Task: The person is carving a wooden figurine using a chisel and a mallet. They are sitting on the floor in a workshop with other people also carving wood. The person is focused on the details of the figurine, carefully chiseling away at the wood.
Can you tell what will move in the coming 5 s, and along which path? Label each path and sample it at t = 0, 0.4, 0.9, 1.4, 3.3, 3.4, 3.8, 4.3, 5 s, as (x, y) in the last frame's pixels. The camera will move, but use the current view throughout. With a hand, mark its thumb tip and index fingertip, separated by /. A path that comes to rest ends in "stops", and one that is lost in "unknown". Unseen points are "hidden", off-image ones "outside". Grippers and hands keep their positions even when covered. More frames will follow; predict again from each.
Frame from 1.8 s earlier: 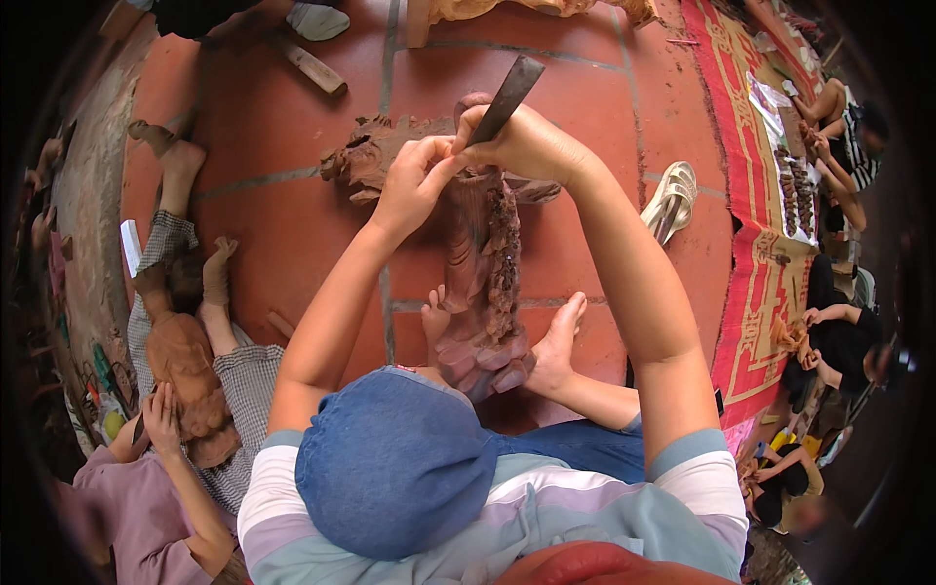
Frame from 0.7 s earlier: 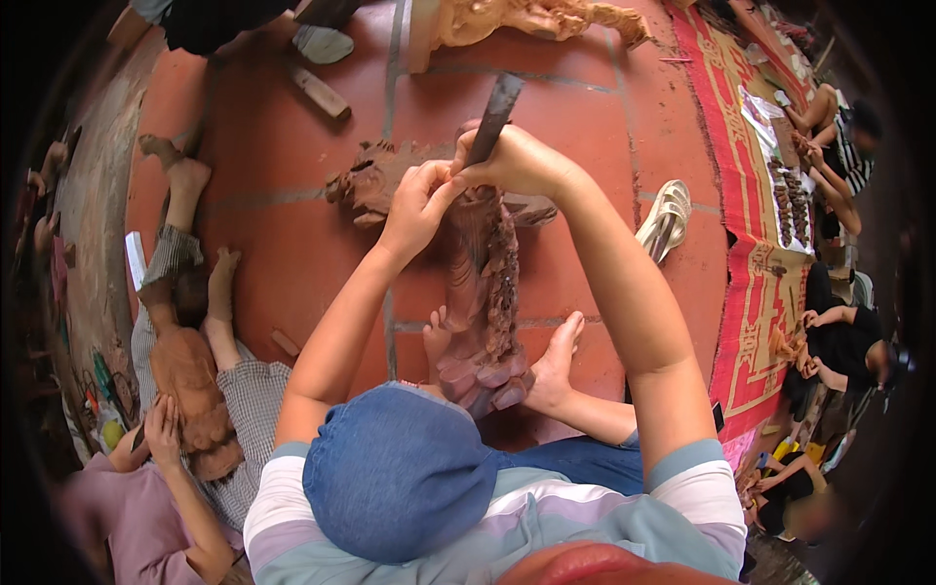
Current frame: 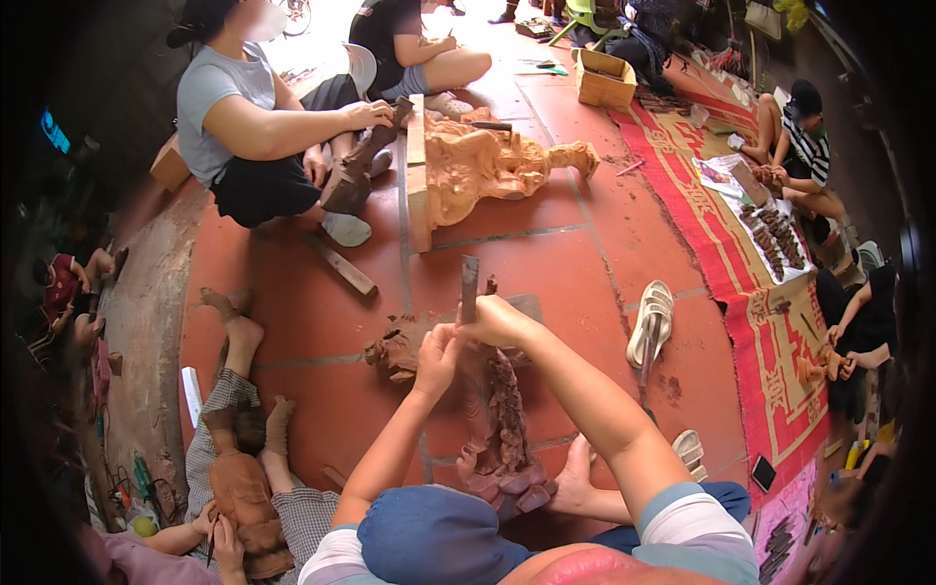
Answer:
flat metal carving blade: (468, 292) (476, 298) (574, 9) (756, 399) (540, 317) (527, 316) (529, 312) (529, 334) (529, 334)
dark reddish wooden figurine: (494, 409) (501, 419) (537, 457) (546, 515) (534, 461) stops
left hand: (460, 336)/(458, 334) (458, 342)/(456, 337) (483, 397)/(471, 386) (488, 418)/(482, 405) (434, 427)/(431, 413) (430, 429)/(427, 414) (423, 388)/(423, 361) (624, 582)/(656, 567) unknown
right hand: (458, 335)/(465, 330) (458, 336)/(465, 329) (451, 138)/(439, 122) (716, 389)/(712, 376) (530, 332)/(524, 321) (523, 332)/(521, 322) (522, 327)/(529, 313) (578, 183)/(581, 167) (640, 2)/(597, 12)

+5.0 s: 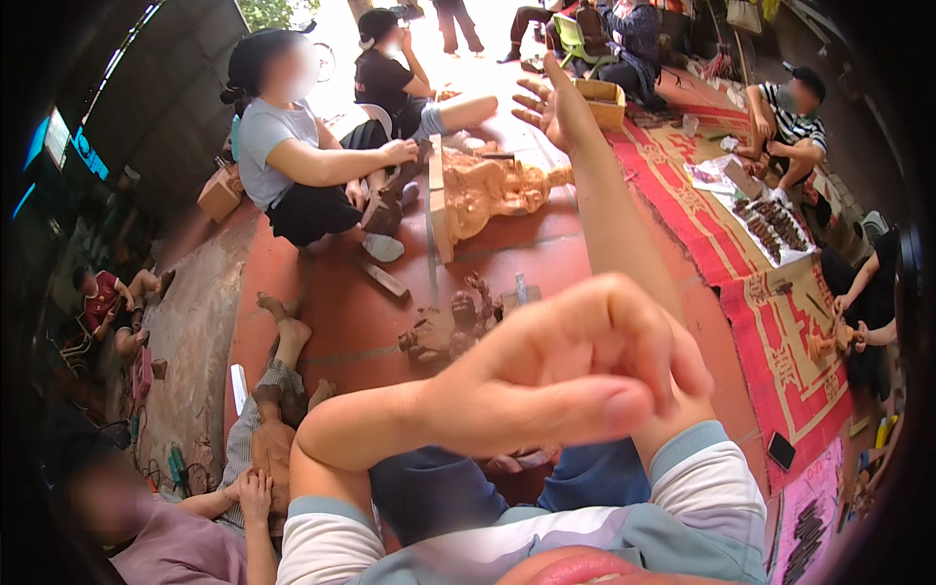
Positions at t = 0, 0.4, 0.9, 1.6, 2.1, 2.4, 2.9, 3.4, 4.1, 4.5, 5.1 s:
white mug: hidden hidden hidden hidden hidden hidden hidden (203, 71) (203, 71) (159, 131) (150, 139)
left hand: (632, 395)/(658, 381) (617, 378)/(646, 434) (516, 438)/(653, 467) (388, 165)/(396, 177) (340, 161)/(350, 168) (296, 177)/(302, 174) (199, 157)/(199, 161) (186, 163)/(186, 169) (160, 144)/(148, 163) (175, 122)/(162, 140) (154, 122)/(168, 126)
right hand: (548, 54)/(537, 63) (548, 67)/(538, 78) (529, 68)/(514, 73) (433, 51)/(433, 73) (522, 55)/(515, 56) (521, 61)/(518, 50) (512, 52)/(507, 44) (514, 51)/(501, 42) (481, 94)/(469, 89) (481, 119)/(468, 115) (465, 123)/(457, 117)

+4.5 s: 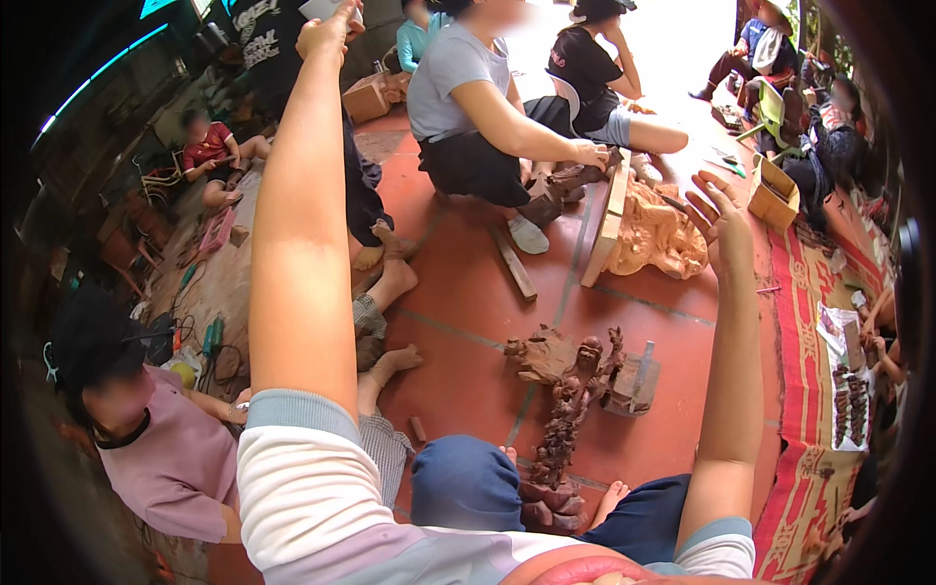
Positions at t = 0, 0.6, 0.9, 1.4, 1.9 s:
white mug: (323, 9) (310, 13) (294, 29) (217, 313) (350, 425)
left hand: (345, 6)/(322, 21) outside/(338, 7) (279, 15)/(299, 21) (223, 270)/(249, 298) (305, 471)/(350, 429)
right hand: (712, 187)/(701, 173) (700, 183)/(692, 170) (677, 182)/(667, 168) (464, 279)/(446, 232) (462, 444)/(447, 297)

